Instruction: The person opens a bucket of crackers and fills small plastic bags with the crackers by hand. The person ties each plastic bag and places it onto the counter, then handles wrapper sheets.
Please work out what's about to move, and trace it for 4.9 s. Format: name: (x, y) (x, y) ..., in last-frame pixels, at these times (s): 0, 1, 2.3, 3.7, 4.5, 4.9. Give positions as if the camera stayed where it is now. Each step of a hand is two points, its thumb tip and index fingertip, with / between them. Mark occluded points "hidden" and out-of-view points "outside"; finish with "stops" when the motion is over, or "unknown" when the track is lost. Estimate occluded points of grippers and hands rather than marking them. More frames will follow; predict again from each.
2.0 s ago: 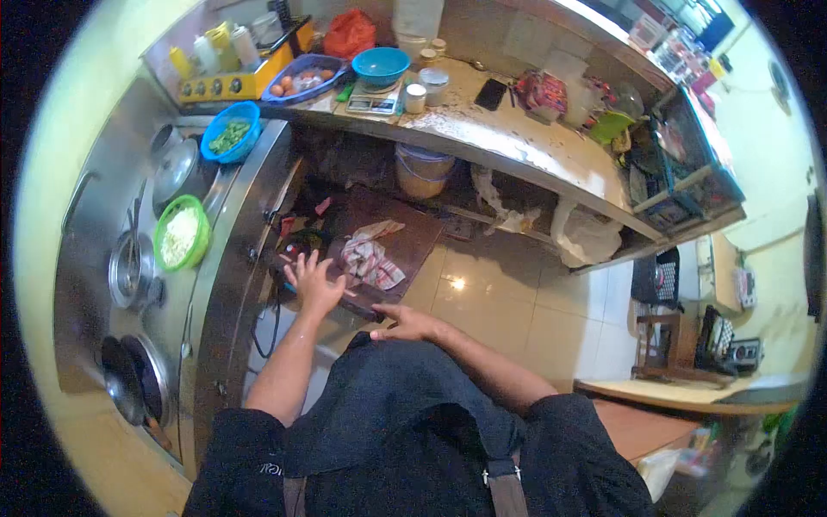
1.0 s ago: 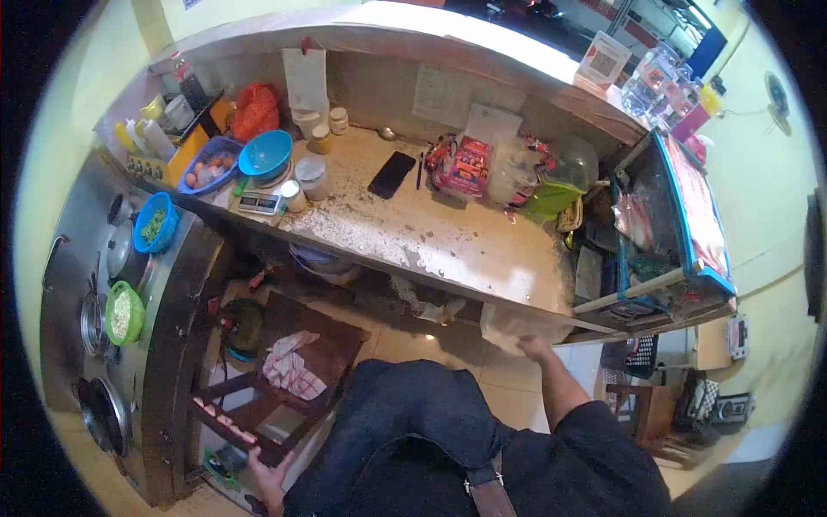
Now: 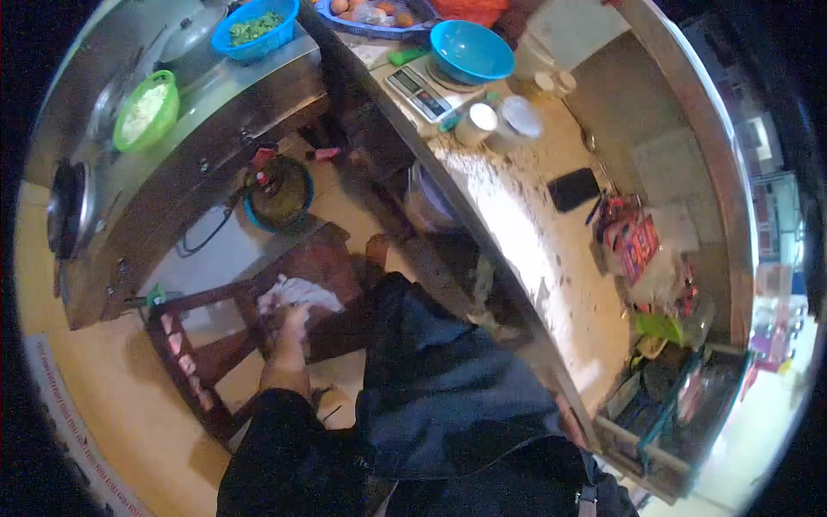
white and red checked cloth: (295, 300) (431, 289) (467, 297) hidden hidden hidden
white bucket of crackers: (430, 204) (430, 204) (430, 204) (424, 236) (415, 248) (419, 265)
round blue bucket lid: hidden hidden hidden (438, 219) (419, 249) (424, 263)
left hand: (304, 308)/(280, 296) (485, 234)/(505, 247) (438, 225)/(478, 195) (410, 196)/(421, 173) (398, 205)/(407, 209) (417, 210)/(415, 217)
right hand: (536, 396)/(532, 393) (420, 289)/(424, 282) (484, 306)/(481, 291) (480, 248)/(492, 251) (446, 244)/(472, 252) (434, 251)/(469, 252)

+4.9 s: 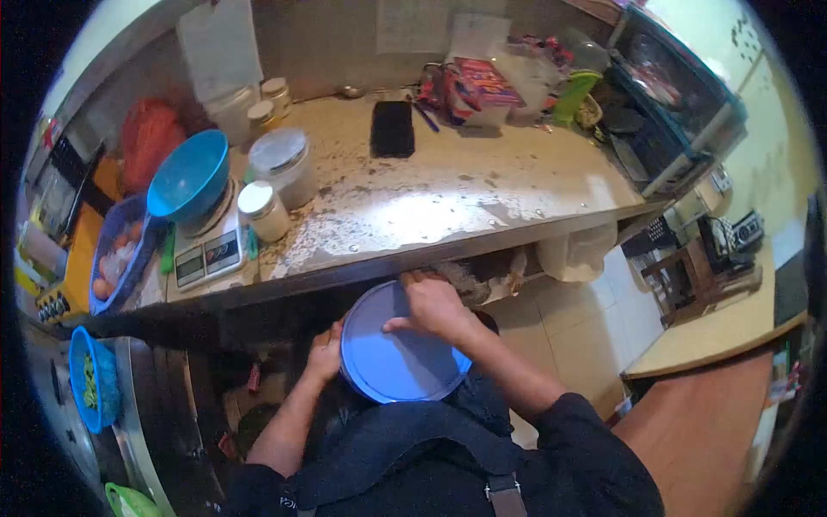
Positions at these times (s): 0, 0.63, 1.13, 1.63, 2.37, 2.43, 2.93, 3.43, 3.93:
white bucket of crackers: (403, 349) (411, 360) (381, 334) (393, 341) (433, 346) (433, 346) (395, 336) (363, 304) (404, 284)
round blue bucket lid: (403, 344) (426, 358) (610, 288) (546, 281) (489, 257) (489, 257) (489, 257) (489, 257) hidden
left hand: (338, 324)/(347, 327) (337, 323)/(352, 339) (312, 329)/(319, 327) (337, 345)/(321, 313) outside/(632, 485) outside/(625, 482) (333, 374)/(315, 346) (314, 331)/(296, 304) (367, 289)/(350, 279)
right hand: (392, 328)/(410, 284) (395, 326)/(417, 295) (645, 310)/(636, 299) (573, 300)/(564, 295) (500, 337)/(516, 328) (497, 346)/(512, 336) (438, 358)/(441, 329) (570, 249)/(565, 223) (738, 73)/(745, 68)

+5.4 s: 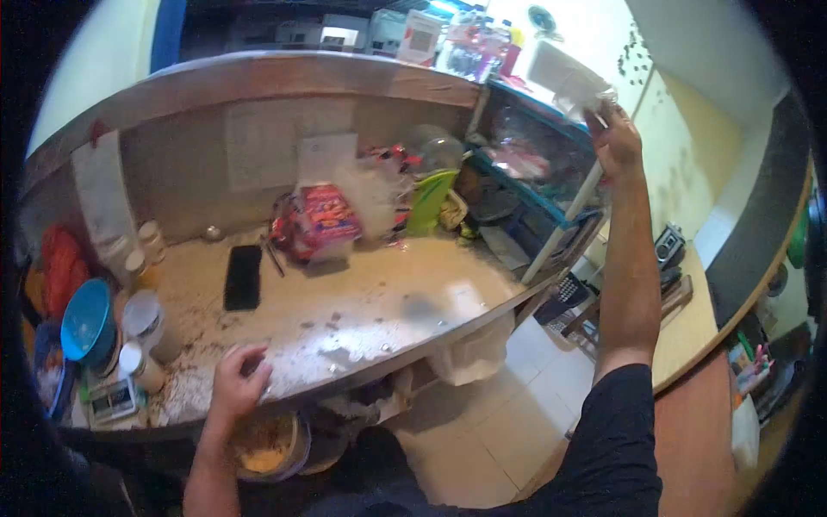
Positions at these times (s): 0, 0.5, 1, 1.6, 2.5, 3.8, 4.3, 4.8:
red and white pack of plastic bags: (569, 78) (274, 334) (277, 350) (241, 345) stops
small clear plastic bag: hidden hidden hidden (326, 382) (261, 466) (257, 473) (260, 468) (259, 456)
left hand: (267, 370)/(262, 352) (233, 359)/(228, 346) (252, 374)/(242, 345) (257, 386)/(250, 364) (222, 464)/(217, 442) (212, 457)/(208, 452) (225, 448)/(226, 444) (217, 439)/(214, 432)
right hand: (607, 100)/(600, 98) (287, 338)/(278, 320) (298, 368)/(300, 320) (355, 388)/(373, 347) (302, 436)/(298, 417) (316, 457)/(306, 433) (292, 469)/(283, 448) (294, 451)/(281, 429)

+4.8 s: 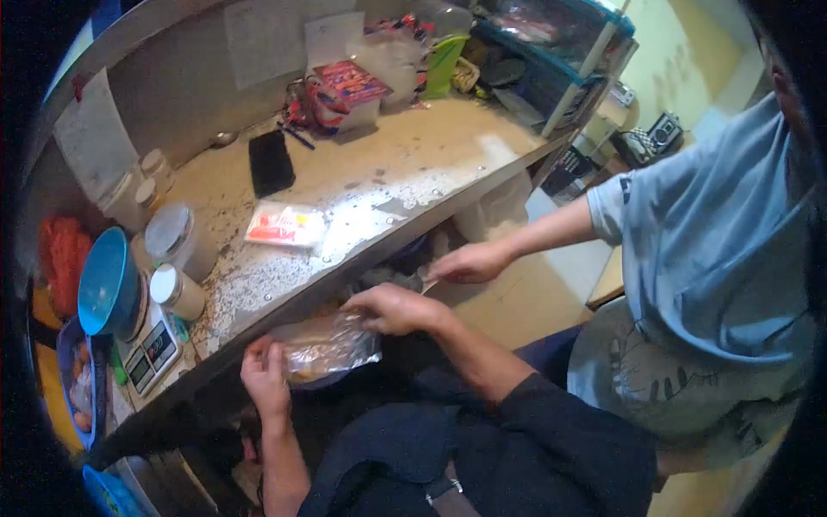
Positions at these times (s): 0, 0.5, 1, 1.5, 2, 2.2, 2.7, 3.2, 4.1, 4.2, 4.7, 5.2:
small clear plastic bag: (326, 348) (343, 396) (362, 419) (344, 448) (316, 446) (309, 449) (320, 459) (327, 438) (322, 446) (322, 431) (349, 405) (344, 414)
single orange cracker: hidden hidden hidden hidden hidden hidden hidden hidden hidden (344, 366) (366, 390) (388, 475)
left hand: (275, 346)/(270, 339) (310, 386)/(307, 381) (354, 429)/(352, 421) (321, 456)/(315, 453) (276, 450)/(255, 424) (265, 448)/(238, 445) (313, 461)/(305, 454) (315, 451)/(325, 447) (308, 441)/(307, 438) (309, 432)/(307, 422) (341, 411)/(332, 393) (337, 425)/(326, 405)
right hand: (361, 327)/(343, 307) (386, 397)/(372, 387) (383, 427)/(373, 419) (386, 448)/(370, 442) (344, 438)/(328, 420) (326, 435)/(316, 410) (331, 465)/(311, 444) (366, 441)/(362, 434) (343, 373)/(345, 365) (342, 370)/(346, 360) (369, 402)/(365, 388) (391, 478)/(382, 464)

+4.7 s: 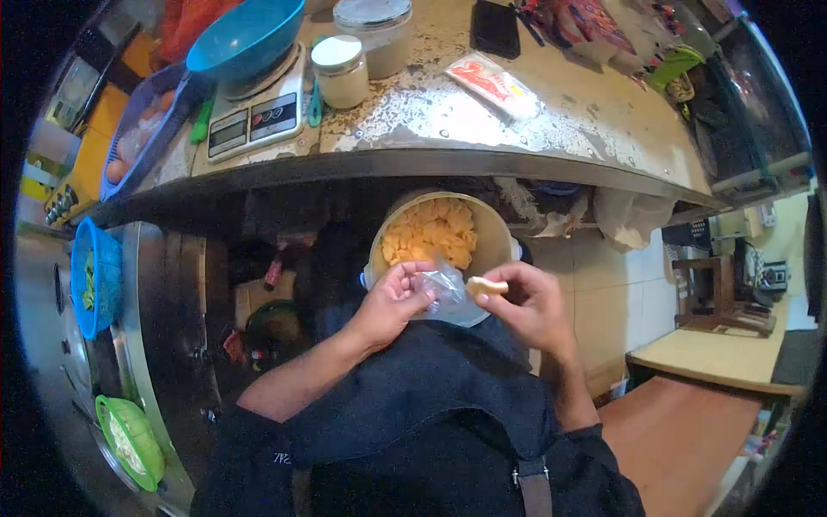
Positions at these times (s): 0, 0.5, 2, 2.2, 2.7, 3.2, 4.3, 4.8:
small clear plastic bag: (443, 291) (430, 296) (423, 286) (436, 277) (451, 284) (432, 297) stops
single orange cracker: (486, 287) (506, 394) hidden hidden hidden hidden hidden hidden
small handful of orange crackers: hidden hidden (471, 250) (518, 262) (466, 278) hidden hidden hidden
left hand: (433, 292)/(431, 269) (417, 303)/(416, 277) (411, 296)/(406, 267) (424, 289)/(421, 257) (440, 298)/(441, 264) (436, 289)/(437, 274) (426, 283)/(428, 270) (429, 291)/(421, 280)
right hand: (480, 301)/(485, 284) (505, 399)/(509, 378) (465, 256)/(467, 240) (526, 262)/(516, 244) (463, 286)/(466, 267) (447, 299)/(449, 292) (428, 280)/(431, 261) (451, 273)/(455, 249)

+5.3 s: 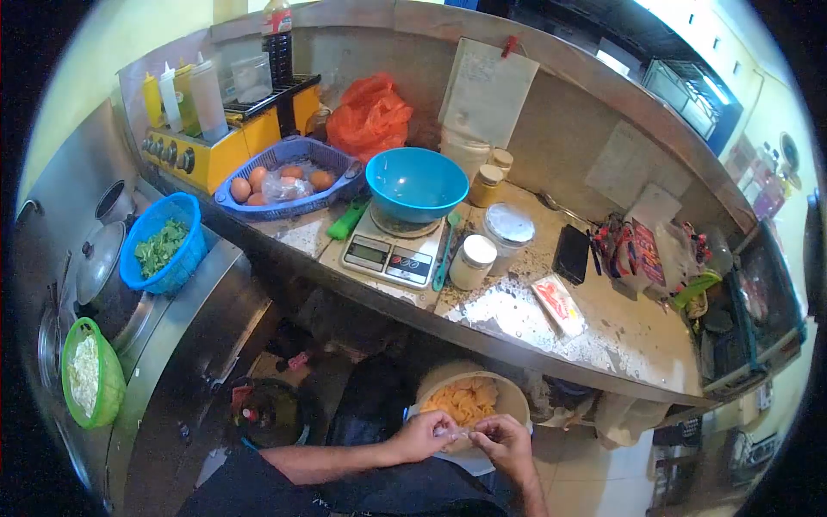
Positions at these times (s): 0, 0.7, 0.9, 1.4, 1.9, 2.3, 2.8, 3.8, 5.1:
small clear plastic bag: (459, 438) (449, 437) (450, 439) (450, 440) (448, 441) (448, 440) (449, 438) (460, 431) (477, 417)
left hand: (456, 436)/(450, 431) (451, 440)/(454, 424) (445, 437)/(454, 428) (447, 439)/(457, 426) (445, 441)/(454, 427) (449, 445)/(455, 428) (457, 443)/(461, 423) (457, 432)/(460, 415) (469, 428)/(469, 410)
right hand: (474, 435)/(480, 427) (442, 427)/(439, 423) (441, 434)/(436, 431) (453, 444)/(454, 445) (442, 435)/(436, 429) (440, 437)/(436, 431) (449, 442)/(451, 440) (432, 435)/(426, 425) (484, 428)/(494, 408)

